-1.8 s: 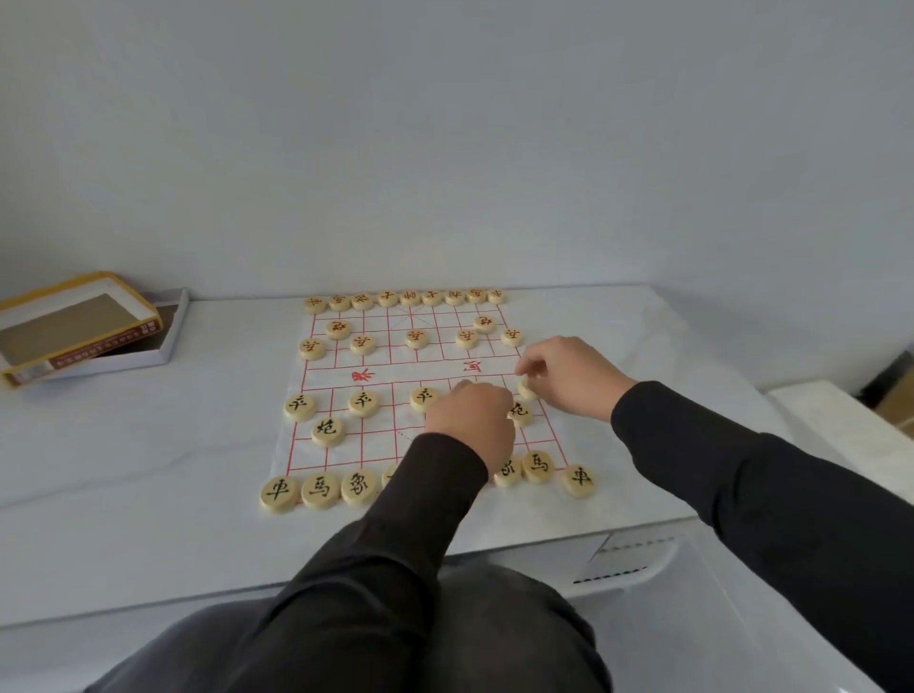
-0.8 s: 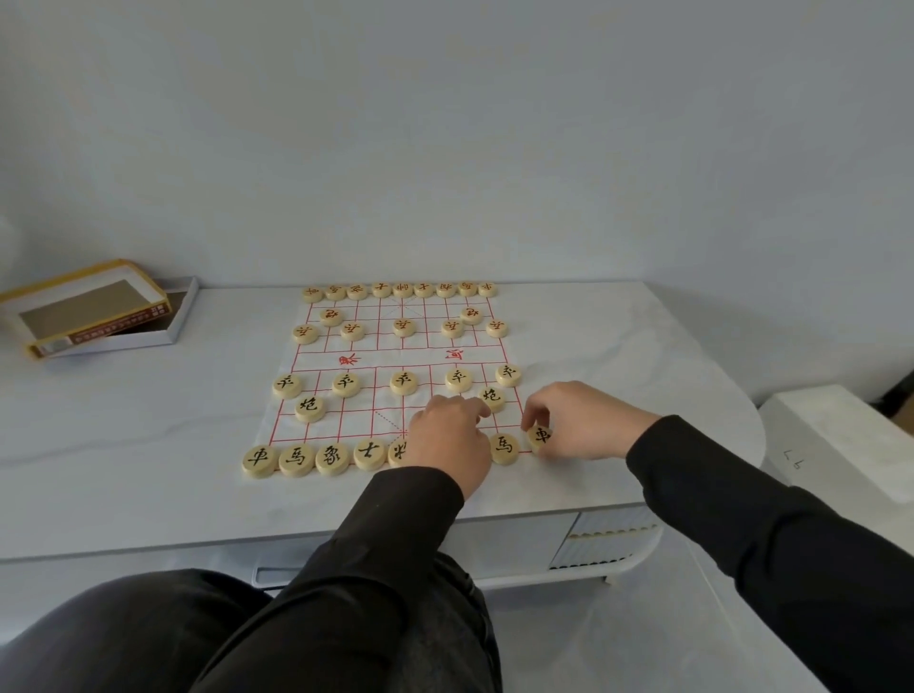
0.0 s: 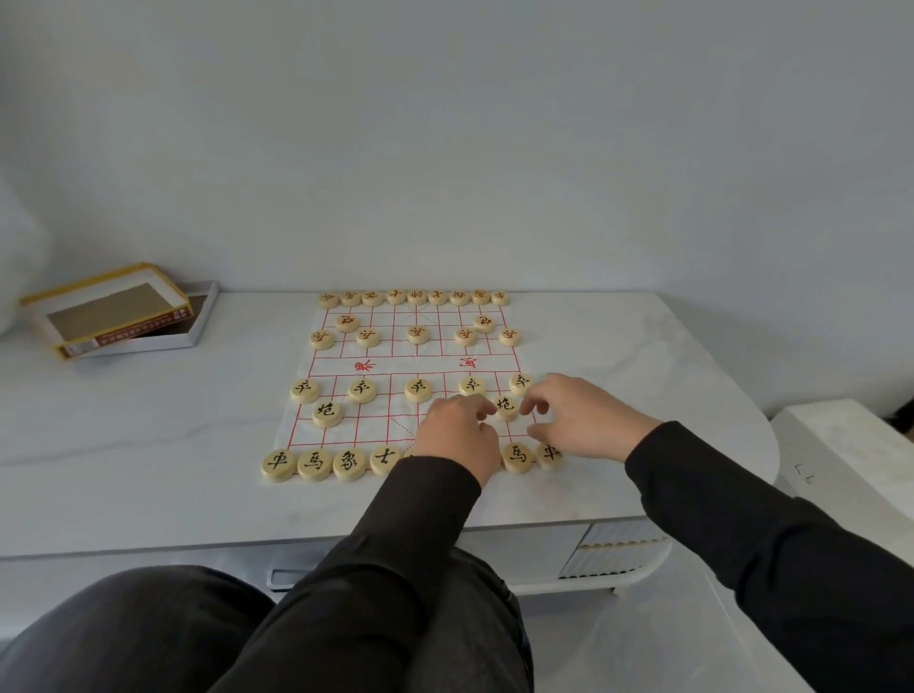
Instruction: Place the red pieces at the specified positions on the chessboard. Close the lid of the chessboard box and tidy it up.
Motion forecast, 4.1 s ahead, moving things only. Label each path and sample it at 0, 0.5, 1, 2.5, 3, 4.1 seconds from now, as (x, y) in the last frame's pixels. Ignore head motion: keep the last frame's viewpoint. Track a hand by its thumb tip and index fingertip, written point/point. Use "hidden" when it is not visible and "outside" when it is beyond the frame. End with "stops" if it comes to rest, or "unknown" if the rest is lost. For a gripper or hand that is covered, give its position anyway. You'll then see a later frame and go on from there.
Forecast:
yellow printed box lid: (107, 309) (107, 309) (107, 309) (282, 277) (225, 321) (189, 344)
white cardboard box base: (157, 326) (157, 326) (157, 326) (177, 330) (52, 289) (215, 276)
left hand: (480, 415)/(493, 394) (309, 383)/(329, 364) (165, 362)/(176, 341) (210, 356)/(198, 347) (90, 340)/(91, 344) (60, 274)/(114, 276)
right hand: (523, 423)/(516, 408) (369, 369)/(359, 361) (259, 336)/(253, 326) (308, 288)/(305, 296) (257, 310)/(259, 326) (273, 292)/(260, 269)

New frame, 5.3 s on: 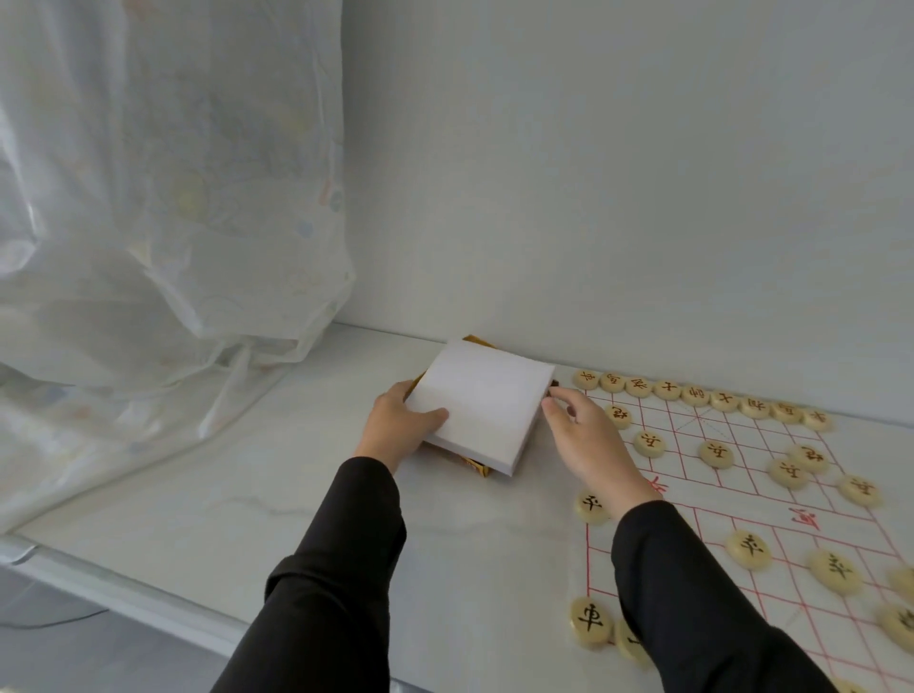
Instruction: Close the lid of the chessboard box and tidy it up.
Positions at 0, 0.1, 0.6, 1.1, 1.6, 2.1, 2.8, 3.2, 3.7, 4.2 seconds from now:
yellow printed box lid: (476, 414) (473, 413) (457, 419) (451, 423) (460, 435) (468, 448) (460, 455) (468, 427) (485, 396) (488, 394)
white cardboard box base: (481, 403) (478, 403) (463, 407) (462, 439) (466, 457) (463, 416) (458, 427) (469, 408) (483, 404) (486, 411)
left hand: (443, 406)/(418, 379) (431, 413)/(417, 387) (410, 403)/(394, 377) (414, 393)/(367, 379) (405, 432)/(398, 447) (411, 417)/(400, 398) (421, 414)/(402, 392) (430, 420)/(416, 373) (422, 340)/(447, 350) (435, 367)/(445, 338)
right hand: (546, 393)/(546, 380) (544, 391)/(551, 372) (514, 415)/(511, 404) (497, 430)/(510, 414) (511, 458)/(523, 459) (507, 414)/(516, 425) (511, 445)/(514, 442) (522, 385)/(545, 368) (550, 343)/(534, 362) (544, 370)/(530, 374)

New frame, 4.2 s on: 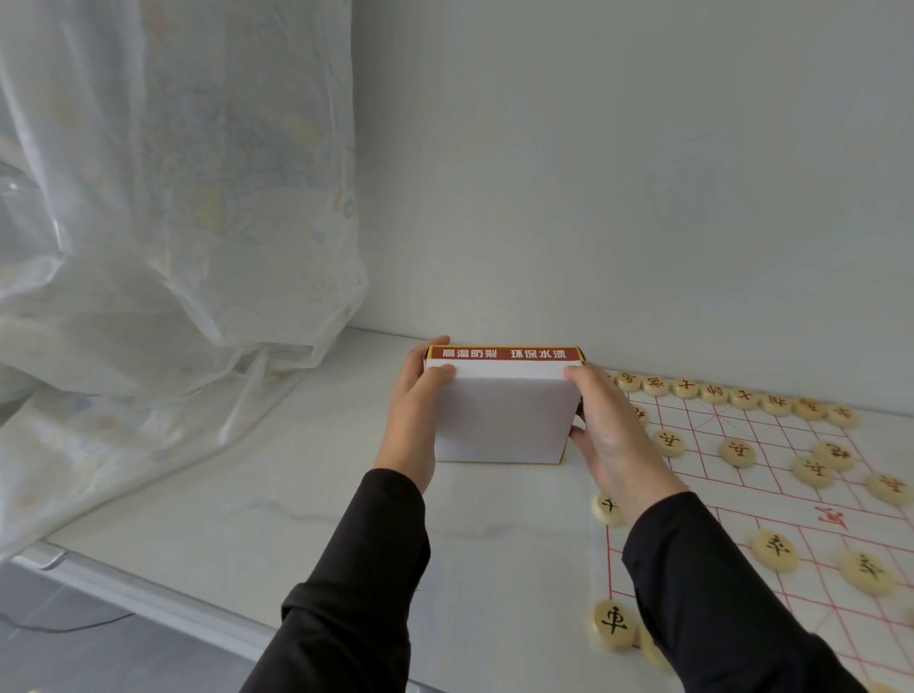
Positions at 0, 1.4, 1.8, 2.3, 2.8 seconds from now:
yellow printed box lid: (504, 396) (502, 413) (496, 411) (484, 362) (479, 445)
white cardboard box base: (503, 413) (501, 425) (497, 414) (489, 388) hidden
left hand: (451, 370)/(460, 341) (469, 371)/(457, 345) (449, 359)/(444, 351) (425, 401)/(439, 360) (425, 430)/(428, 414)
right hand: (561, 371)/(547, 375) (548, 389)/(551, 369) (542, 407)/(545, 384) (552, 396)/(553, 371) (515, 451)/(520, 430)

